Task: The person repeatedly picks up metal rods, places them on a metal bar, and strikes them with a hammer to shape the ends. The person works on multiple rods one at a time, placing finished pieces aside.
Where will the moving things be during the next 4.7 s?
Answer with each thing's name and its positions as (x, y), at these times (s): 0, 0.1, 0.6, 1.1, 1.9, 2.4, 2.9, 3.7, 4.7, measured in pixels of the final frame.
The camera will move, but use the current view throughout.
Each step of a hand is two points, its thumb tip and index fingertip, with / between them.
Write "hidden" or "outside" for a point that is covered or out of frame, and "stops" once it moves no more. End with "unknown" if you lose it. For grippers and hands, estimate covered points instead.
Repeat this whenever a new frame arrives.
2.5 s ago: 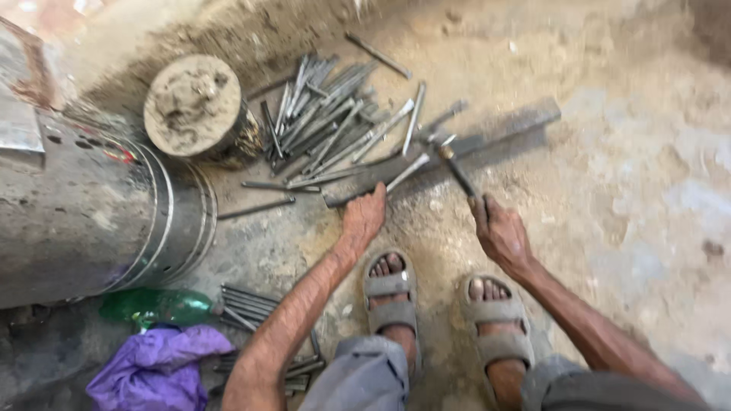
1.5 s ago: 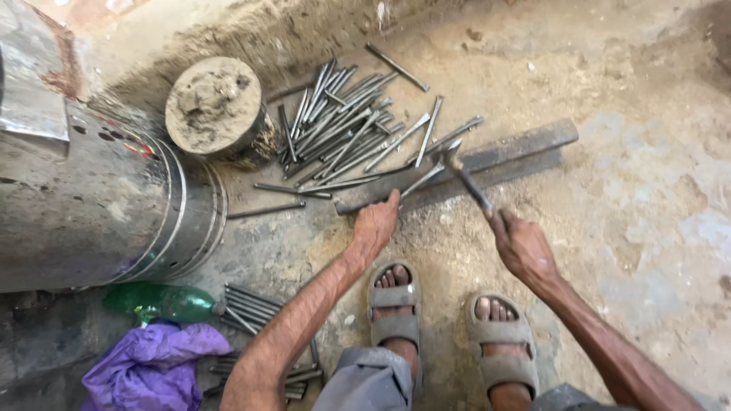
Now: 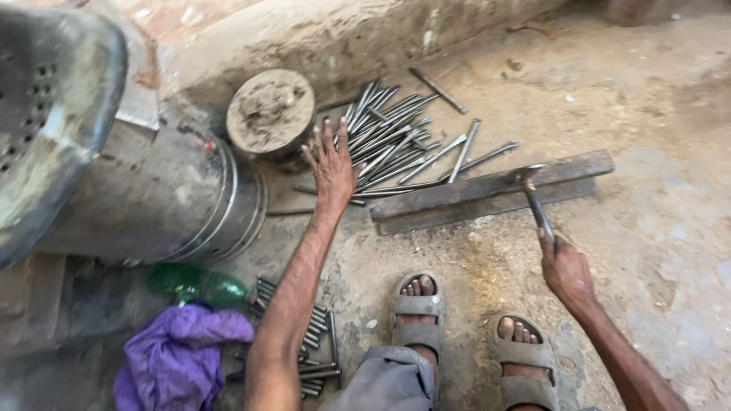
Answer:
hammer with dark handle: (535, 203) (539, 209) (543, 205) (547, 200) (542, 207) (519, 207) (548, 199) (558, 186) (527, 210)
steel rod: hidden hidden hidden (304, 281) (457, 199) (456, 198) (456, 197) (459, 196) (445, 197)
left hand: (362, 166)/(342, 124) (339, 191)/(320, 173) (276, 306)/(282, 285) (286, 284)/(290, 274) (440, 214)/(431, 217) (433, 212)/(422, 212) (433, 215)/(422, 209) (438, 212)/(427, 210) (420, 202)/(420, 198)

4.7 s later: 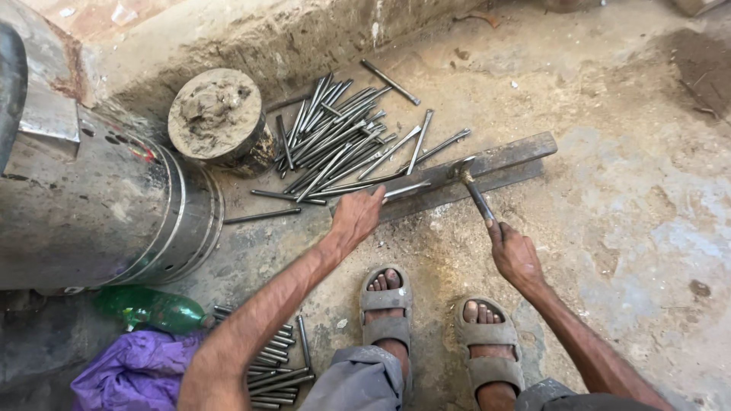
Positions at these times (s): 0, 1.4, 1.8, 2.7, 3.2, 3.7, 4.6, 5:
hammer with dark handle: (477, 199) (458, 187) (435, 207) (450, 209) (454, 201) (473, 158) (454, 205) (452, 204)
steel rod: (400, 192) (389, 190) (387, 190) (397, 199) (393, 198) (394, 195) (392, 248) (396, 243)
left hand: (376, 199)/(376, 195) (366, 197)/(374, 179) (368, 195)/(373, 181) (383, 218)/(375, 214) (385, 208)/(376, 220) (383, 202)/(368, 210) (389, 250)/(384, 252) (392, 244)/(388, 248)
right hand: (490, 221)/(496, 236) (465, 204)/(469, 217) (455, 226)/(460, 233) (464, 233)/(466, 249) (471, 226)/(471, 239) (488, 202)/(480, 210) (466, 223)/(473, 234) (465, 223)/(471, 236)

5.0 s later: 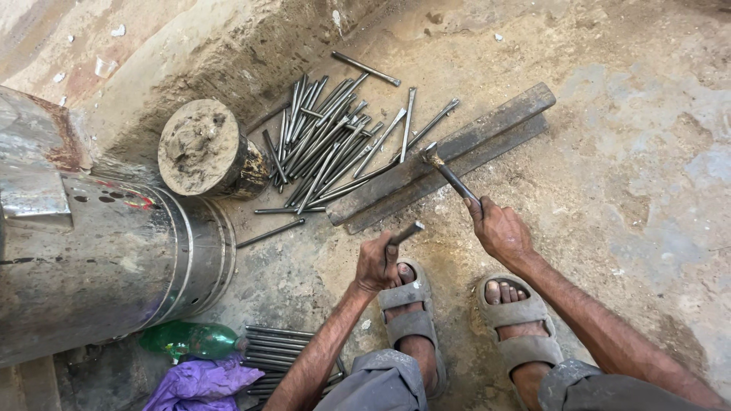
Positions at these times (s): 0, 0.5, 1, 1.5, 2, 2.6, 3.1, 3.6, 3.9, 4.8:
hammer with dark handle: (455, 183) (447, 169) (449, 157) (466, 168) (465, 169) (445, 171) (442, 180) (450, 182) (473, 179) (458, 188)
steel rod: (401, 236) (396, 191) (396, 188) (384, 237) (390, 184) (396, 182) (391, 186) (392, 183) (401, 190) (400, 192)
left hand: (395, 239)/(395, 242) (387, 206)/(382, 216) (388, 203)/(382, 214) (380, 240)/(380, 234) (378, 203)/(374, 191) (373, 207)/(374, 198) (376, 208)/(376, 191) (373, 203)/(373, 178) (395, 210)/(379, 199) (391, 208)/(389, 202)
right hand: (470, 201)/(481, 212) (468, 191)/(478, 207) (467, 188)/(471, 194) (484, 189)/(497, 199) (482, 189)/(494, 206) (467, 195)/(478, 206) (467, 200)/(477, 203) (469, 203)/(481, 201) (489, 201)/(497, 213) (481, 206)/(489, 216)

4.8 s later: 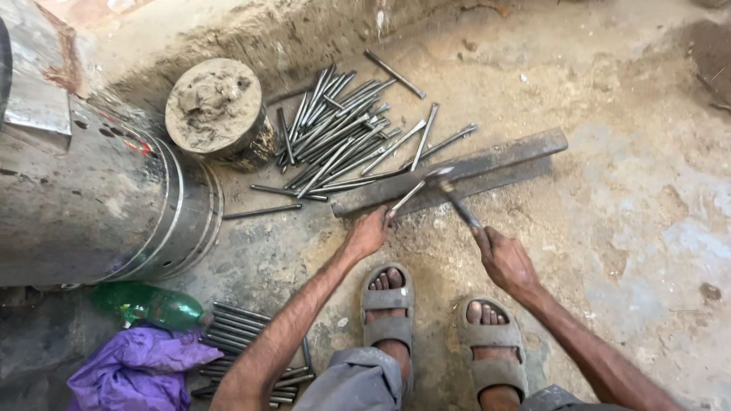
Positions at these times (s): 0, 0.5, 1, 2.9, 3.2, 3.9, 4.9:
hammer with dark handle: (460, 209) (454, 209) (453, 205) hidden hidden (487, 194) (477, 198)
steel rod: hidden hidden hidden hidden hidden (336, 234) (409, 188)
left hand: (392, 214)/(390, 208) (391, 215)/(390, 205) (392, 213)/(387, 209) (227, 304)/(235, 288) (235, 307)/(240, 299) (304, 257)/(301, 249) (379, 208)/(377, 201)

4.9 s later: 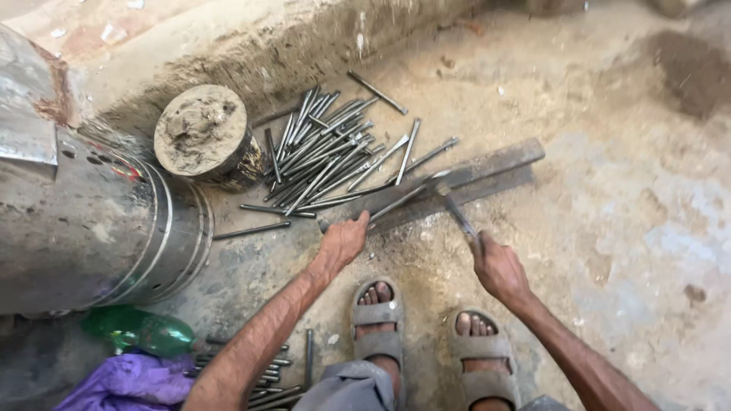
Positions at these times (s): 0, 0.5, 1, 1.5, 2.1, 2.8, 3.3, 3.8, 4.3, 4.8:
hammer with dark handle: (457, 213) (459, 214) (462, 199) (466, 205) (466, 190) (468, 205) (499, 158) (522, 131) (496, 156) (460, 175)
left hand: (364, 226)/(362, 220) (361, 225)/(360, 220) (367, 221)/(365, 215) (366, 226)/(368, 208) (377, 234)/(370, 226) (378, 215)/(363, 214) (370, 221)/(360, 219) (363, 219)/(358, 219) (368, 215)/(362, 215) (370, 211)/(360, 214)
right hand: (477, 228)/(482, 225) (480, 220)/(486, 215) (472, 216)/(479, 227) (479, 231)/(484, 243) (484, 217)/(486, 228) (481, 230)/(484, 239) (502, 215)/(494, 223) (520, 203)/(509, 221) (499, 214)/(496, 230) (471, 207)/(476, 220)

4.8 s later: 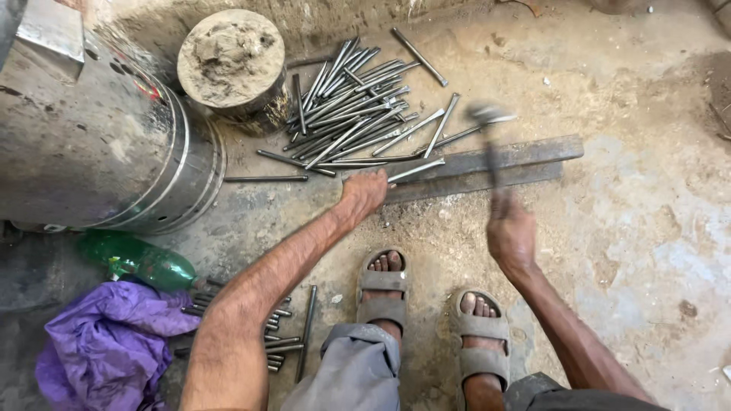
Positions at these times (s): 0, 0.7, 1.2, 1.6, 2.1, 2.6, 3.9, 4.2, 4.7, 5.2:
hammer with dark handle: (493, 162) (493, 197) (488, 198) (495, 176) (504, 173) (501, 171) (477, 195) (480, 196) (476, 204) (476, 204)
steel rod: (411, 172) (425, 178) (420, 178) (421, 175) (421, 174) (414, 180) (420, 189) (433, 184) (423, 189) (424, 187)
left hand: (392, 182)/(380, 183) (410, 189)/(397, 186) (396, 191)/(391, 186) (393, 183)/(391, 180) (398, 182)/(392, 177) (397, 184)/(392, 179) (410, 207)/(400, 200) (423, 196)/(418, 209) (415, 200)/(410, 195) (417, 195)/(411, 192)
right hand: (498, 196)/(498, 210) (503, 221)/(504, 237) (498, 224)/(496, 240) (514, 206)/(507, 221) (515, 198)/(516, 214) (502, 209)/(502, 220) (486, 222)/(484, 237) (490, 219)/(487, 238) (489, 224)/(487, 243) (498, 220)/(490, 230)

